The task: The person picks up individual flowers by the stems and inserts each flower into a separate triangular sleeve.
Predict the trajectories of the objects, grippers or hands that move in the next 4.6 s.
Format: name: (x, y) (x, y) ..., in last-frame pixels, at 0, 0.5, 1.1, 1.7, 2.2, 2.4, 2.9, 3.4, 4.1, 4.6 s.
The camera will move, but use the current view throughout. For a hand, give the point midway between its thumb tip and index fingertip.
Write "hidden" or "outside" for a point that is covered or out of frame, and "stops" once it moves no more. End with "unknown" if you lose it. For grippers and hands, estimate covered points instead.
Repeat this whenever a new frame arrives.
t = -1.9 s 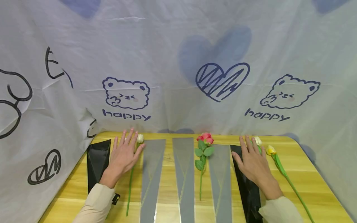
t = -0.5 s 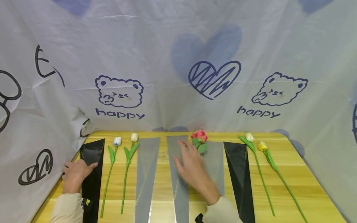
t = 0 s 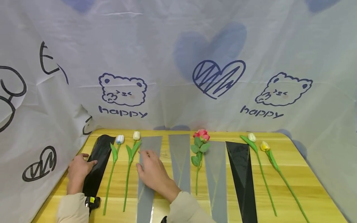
black triangular flower sleeve: (95, 174) (94, 172) (83, 171) (86, 172) (104, 163) (113, 158) (146, 150) (160, 151) (159, 154) (163, 159)
blue-and-white tulip: (112, 170) (115, 166) (117, 163) (118, 167) (141, 158) (154, 153) (189, 136) (198, 134) (208, 129) (234, 117)
left hand: (95, 155) (89, 161) (88, 164) (90, 162) (110, 145) (122, 142) (152, 133) (161, 138) (169, 142) (174, 149)
right hand: (139, 154) (116, 169) (117, 164) (117, 169) (142, 154) (155, 149) (187, 135) (195, 134) (208, 128) (230, 121)

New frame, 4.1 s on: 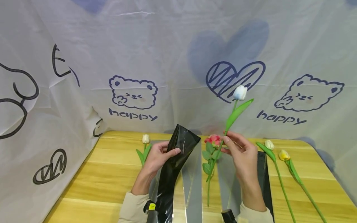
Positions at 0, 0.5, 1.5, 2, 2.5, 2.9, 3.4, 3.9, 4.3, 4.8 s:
black triangular flower sleeve: (170, 168) (170, 174) (180, 177) (182, 175) (180, 175) (179, 177) (181, 178) (185, 176) (186, 175) (187, 179)
blue-and-white tulip: (224, 138) (255, 128) (231, 131) (212, 140) (209, 142) (213, 147) (211, 148) (200, 160) (199, 161) (198, 163)
left hand: (179, 147) (184, 154) (193, 155) (195, 152) (192, 152) (194, 156) (196, 156) (198, 154) (198, 153) (202, 159)
right hand: (221, 134) (248, 128) (226, 131) (212, 137) (227, 130) (239, 129) (235, 130) (218, 134) (215, 137) (216, 140)

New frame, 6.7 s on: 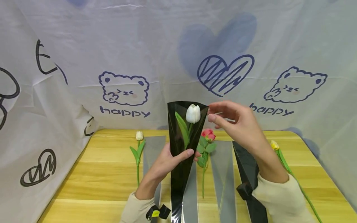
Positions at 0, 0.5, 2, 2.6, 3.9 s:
black triangular flower sleeve: (182, 161) (190, 152) (145, 143) (111, 174) (112, 174)
blue-and-white tulip: (185, 151) (191, 149) (144, 142) (112, 167) (111, 167)
left hand: (192, 143) (181, 143) (144, 141) (114, 161) (108, 155)
right hand: (206, 114) (209, 105) (205, 129) (203, 136) (138, 167)

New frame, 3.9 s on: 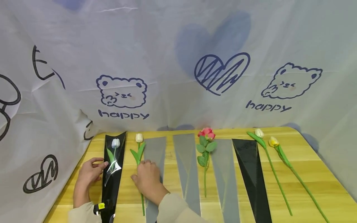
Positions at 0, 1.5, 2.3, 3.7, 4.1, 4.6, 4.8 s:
cream white tulip: (139, 169) (201, 137) (216, 135) (216, 130) (216, 129) (218, 128) (219, 128)
translucent gray triangular flower sleeve: (155, 157) (155, 157) (157, 161) (183, 155) (182, 152) (186, 156) (187, 155)
left hand: (108, 158) (151, 155) (150, 152) (164, 137) (166, 138) stops
right hand: (138, 169) (203, 142) (213, 140) (213, 136) stops

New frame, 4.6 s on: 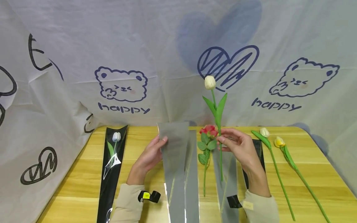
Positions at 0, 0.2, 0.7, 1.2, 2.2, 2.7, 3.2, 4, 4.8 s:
cream white tulip: (219, 129) (219, 129) (225, 126) (234, 120) (224, 122) (211, 123) (207, 125) (206, 132) (208, 151)
left hand: (168, 134) (169, 135) (175, 140) (177, 144) (186, 148) (188, 146) (189, 144) (189, 148) (191, 156)
right hand: (216, 134) (216, 134) (220, 128) (227, 123) (217, 123) (204, 128) (200, 133) (217, 124) (236, 122)

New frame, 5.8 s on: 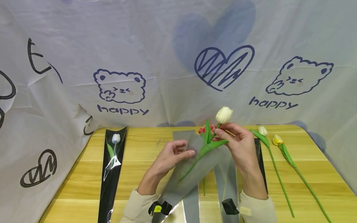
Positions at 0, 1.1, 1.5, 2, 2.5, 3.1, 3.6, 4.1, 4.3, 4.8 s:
cream white tulip: (200, 156) (198, 156) (192, 160) (190, 158) (190, 154) (190, 152) (195, 148) (188, 157) (192, 156) (199, 157)
translucent gray triangular flower sleeve: (184, 177) (185, 174) (182, 174) (183, 173) (184, 169) (187, 170) (192, 167) (188, 167) (196, 165) (202, 164)
left hand: (188, 151) (183, 146) (182, 141) (181, 137) (171, 134) (172, 131) (173, 133) (169, 130) (173, 129) (194, 142)
right hand: (213, 129) (208, 131) (200, 136) (203, 129) (210, 128) (203, 135) (207, 127) (205, 121) (203, 112) (208, 110)

